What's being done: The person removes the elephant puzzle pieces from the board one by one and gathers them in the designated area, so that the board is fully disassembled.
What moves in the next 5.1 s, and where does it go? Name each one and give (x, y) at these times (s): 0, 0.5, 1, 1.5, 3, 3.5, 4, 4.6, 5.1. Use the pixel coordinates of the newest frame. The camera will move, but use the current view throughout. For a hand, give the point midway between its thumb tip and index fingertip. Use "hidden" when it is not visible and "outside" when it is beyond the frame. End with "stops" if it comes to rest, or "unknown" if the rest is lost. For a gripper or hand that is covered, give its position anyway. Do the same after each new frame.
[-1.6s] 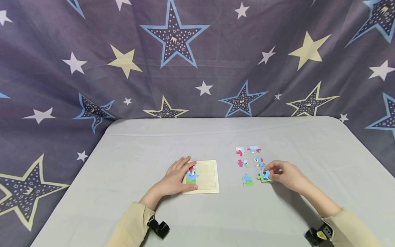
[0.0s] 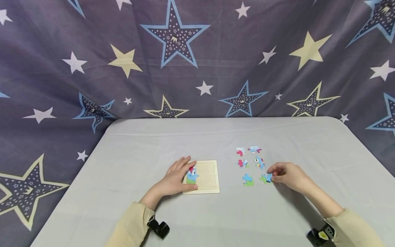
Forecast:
right hand: (265, 176) (258, 172) (239, 169) (219, 165) (189, 168) stops

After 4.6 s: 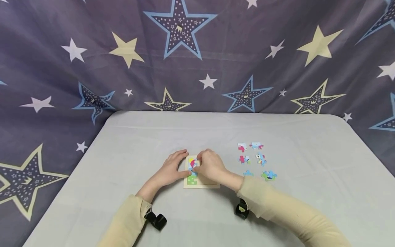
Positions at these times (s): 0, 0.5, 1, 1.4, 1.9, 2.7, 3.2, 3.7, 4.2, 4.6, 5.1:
yellow and pink puzzle piece: (193, 163) (192, 162) (192, 162) (193, 162) (193, 161) (194, 158) (204, 156) (211, 154) (223, 151) (236, 148) (248, 143)
right hand: (191, 165) (191, 164) (191, 163) (191, 163) (191, 162) (192, 158) (201, 155) (208, 153) (220, 149) (231, 146) (243, 142)

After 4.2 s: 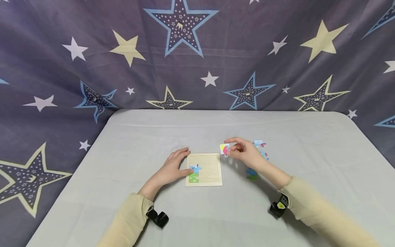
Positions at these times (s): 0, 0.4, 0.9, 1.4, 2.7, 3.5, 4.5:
yellow and pink puzzle piece: (225, 149) (238, 146) (250, 142) (263, 136) (273, 140) (272, 141) (272, 143)
right hand: (221, 147) (233, 145) (245, 140) (259, 134) (270, 138) (269, 139) (269, 141)

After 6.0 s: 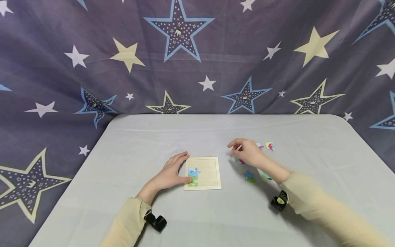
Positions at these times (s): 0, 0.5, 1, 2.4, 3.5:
light blue puzzle piece: (194, 172) (194, 172) (194, 172) (194, 172) (204, 163)
right hand: (226, 150) (201, 163) (192, 170) (192, 172) (203, 160)

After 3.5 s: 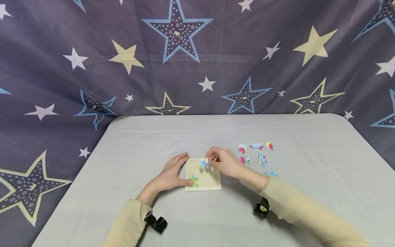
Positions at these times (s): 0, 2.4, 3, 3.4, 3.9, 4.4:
light blue puzzle piece: (205, 163) (268, 149) (275, 153) (277, 156) stops
right hand: (203, 161) (265, 146) (272, 149) (274, 153) stops

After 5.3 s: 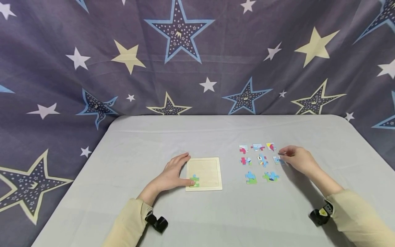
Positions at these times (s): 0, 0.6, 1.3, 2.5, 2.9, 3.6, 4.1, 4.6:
right hand: (274, 154) (252, 153) (222, 159) (191, 179) (191, 180) (191, 180) (191, 179) (191, 176)

